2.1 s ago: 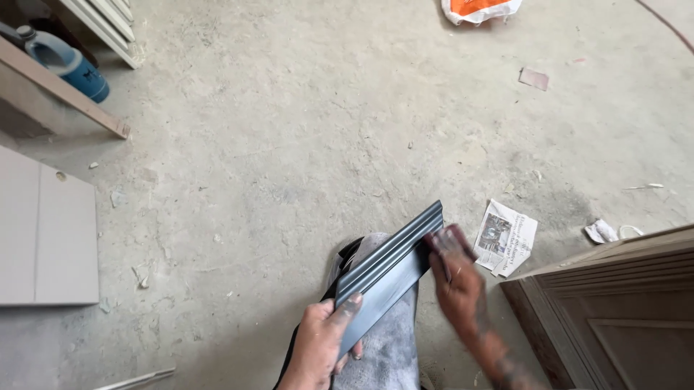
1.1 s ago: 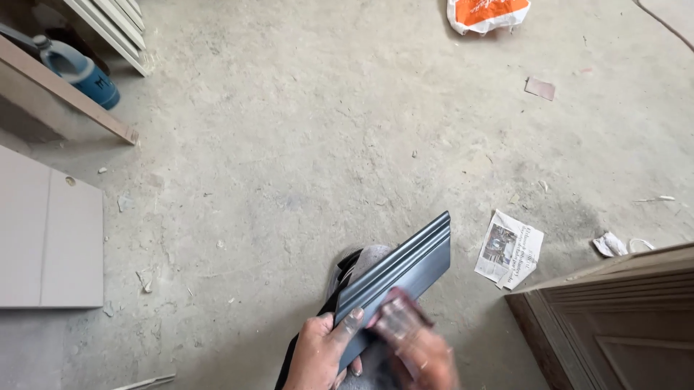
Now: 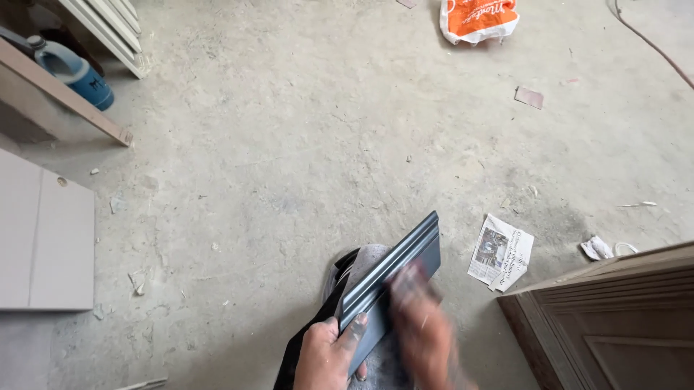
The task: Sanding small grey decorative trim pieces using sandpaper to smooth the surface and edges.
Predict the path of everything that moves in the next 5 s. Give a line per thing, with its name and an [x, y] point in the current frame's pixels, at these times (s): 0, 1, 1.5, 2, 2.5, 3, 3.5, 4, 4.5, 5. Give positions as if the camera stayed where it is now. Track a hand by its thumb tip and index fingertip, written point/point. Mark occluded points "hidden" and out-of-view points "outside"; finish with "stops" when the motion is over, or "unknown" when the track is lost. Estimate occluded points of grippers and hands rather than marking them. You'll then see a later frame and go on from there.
grey decorative trim piece: [390, 284] [394, 284] [391, 287] [394, 293] [402, 286] [402, 288] [407, 290] [405, 286] [405, 287] [407, 281]
maroon sandpaper piece: [411, 282] [411, 294] [432, 269] [444, 277] [398, 317] [419, 301] [411, 307] [408, 318] [412, 316] [405, 330]
left hand: [365, 312]/[349, 346] [367, 314]/[346, 352] [365, 308]/[351, 340] [368, 311]/[368, 334] [379, 280]/[389, 306] [381, 289]/[392, 305] [385, 288]/[391, 295] [387, 285]/[390, 307] [387, 281]/[389, 304] [385, 281]/[389, 313]
right hand: [403, 304]/[404, 276] [399, 318]/[394, 291] [426, 287]/[419, 262] [424, 298]/[426, 275] [373, 356]/[363, 328] [399, 331]/[387, 308] [393, 344]/[384, 313] [394, 362]/[380, 339] [396, 357]/[384, 328] [397, 377]/[380, 353]

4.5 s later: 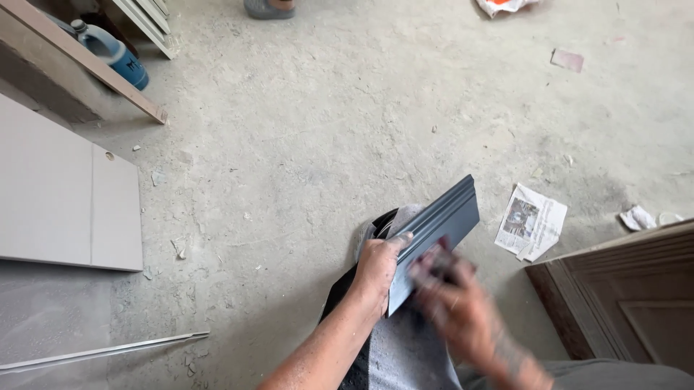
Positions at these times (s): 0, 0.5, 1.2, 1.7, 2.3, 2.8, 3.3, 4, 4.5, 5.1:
grey decorative trim piece: [432, 237] [434, 232] [439, 241] [438, 239] [442, 245] [442, 245] [439, 243] [430, 238] [422, 242] [415, 265]
maroon sandpaper piece: [438, 262] [430, 274] [448, 267] [463, 258] [448, 274] [433, 277] [458, 265] [427, 272] [451, 252] [456, 240]
left hand: [414, 232]/[415, 253] [412, 232]/[415, 261] [421, 239]/[402, 260] [415, 236]/[421, 249] [420, 240]/[409, 261] [417, 238]/[410, 251] [412, 239]/[415, 247] [403, 237]/[401, 267] [381, 304]/[358, 293] [384, 302]/[362, 316]
right hand: [421, 300]/[410, 272] [422, 317]/[406, 293] [437, 302]/[418, 285] [438, 288]/[427, 264] [436, 302]/[430, 280] [424, 299]/[413, 279] [448, 292]/[441, 272] [413, 301]/[403, 275] [421, 276]/[417, 250] [450, 259]/[444, 242]

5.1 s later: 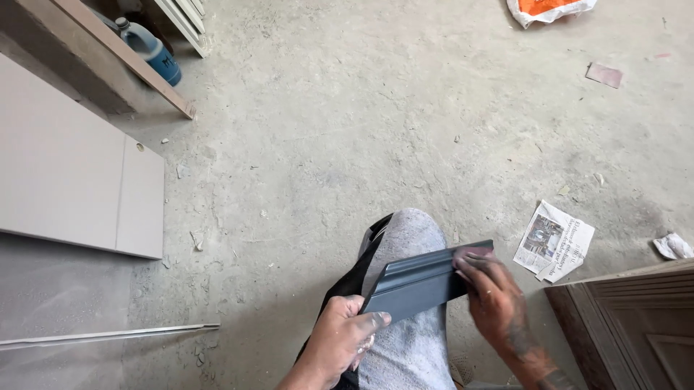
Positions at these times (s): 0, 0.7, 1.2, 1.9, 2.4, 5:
grey decorative trim piece: [427, 281] [441, 283] [443, 285] [440, 286] [435, 280] hidden
maroon sandpaper piece: [472, 258] [478, 264] [449, 276] [460, 273] [465, 259] [487, 237]
left hand: [392, 316]/[368, 328] [402, 326]/[371, 338] [402, 328]/[370, 334] [399, 318]/[370, 329] [395, 318]/[375, 328] unknown
right hand: [464, 276]/[459, 259] [466, 287]/[452, 275] [432, 298]/[420, 285] [446, 297]/[428, 278] [452, 295]/[437, 277] [483, 252]/[479, 239]

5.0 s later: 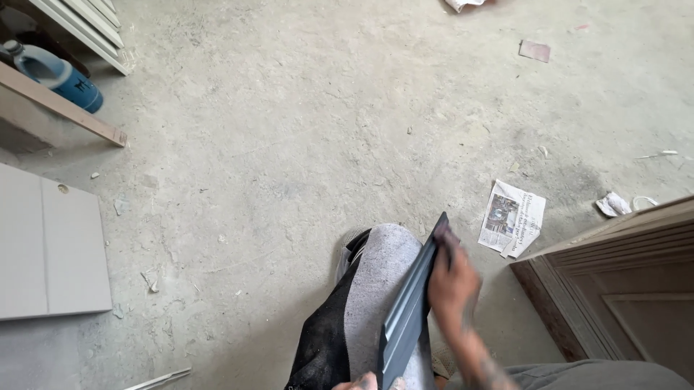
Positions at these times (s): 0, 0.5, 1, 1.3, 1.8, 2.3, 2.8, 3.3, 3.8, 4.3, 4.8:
grey decorative trim piece: hidden hidden hidden [406, 325] [416, 318] [415, 316] [417, 314] [408, 327] stops
maroon sandpaper piece: [446, 237] [447, 231] [416, 328] [443, 282] [407, 298] [389, 303] [391, 297] [455, 288] [467, 285] [472, 281] [473, 291]
right hand: [444, 253]/[439, 239] [445, 249]/[442, 234] [417, 331]/[403, 327] [425, 308]/[417, 287] [388, 319]/[384, 307] [384, 333]/[363, 319] [388, 332]/[366, 315] [452, 309]/[438, 297] [455, 307]/[445, 294] [454, 306]/[446, 293] [469, 306]/[470, 284]

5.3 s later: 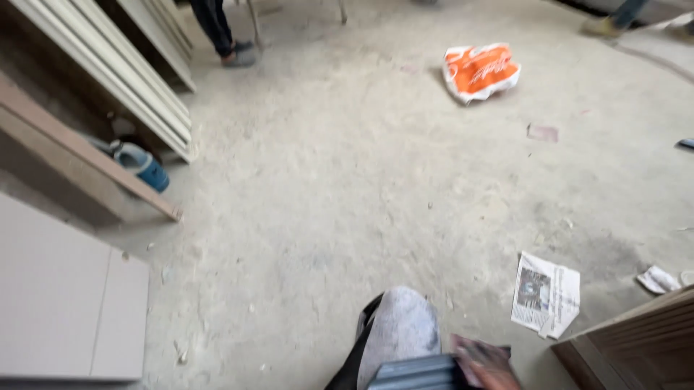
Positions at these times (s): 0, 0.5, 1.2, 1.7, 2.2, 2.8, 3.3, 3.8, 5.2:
grey decorative trim piece: [428, 375] [411, 352] [408, 353] [415, 349] [410, 350] [416, 345] [418, 352] [442, 341] [424, 349]
maroon sandpaper piece: [477, 353] [440, 346] [502, 312] [506, 310] [488, 306] [467, 304] [452, 308] [404, 340] [506, 332]
left hand: [379, 381]/[368, 384] [359, 379]/[359, 382] outside [364, 382]/outside [369, 384]/outside [378, 389]/outside outside outside outside
right hand: [461, 369]/[451, 344] [430, 384]/[429, 343] [505, 324]/[499, 307] [512, 324]/[500, 298] [489, 323]/[471, 308] [459, 322]/[453, 314] [443, 325]/[441, 312] [398, 356]/[392, 348] [481, 338]/[494, 322]

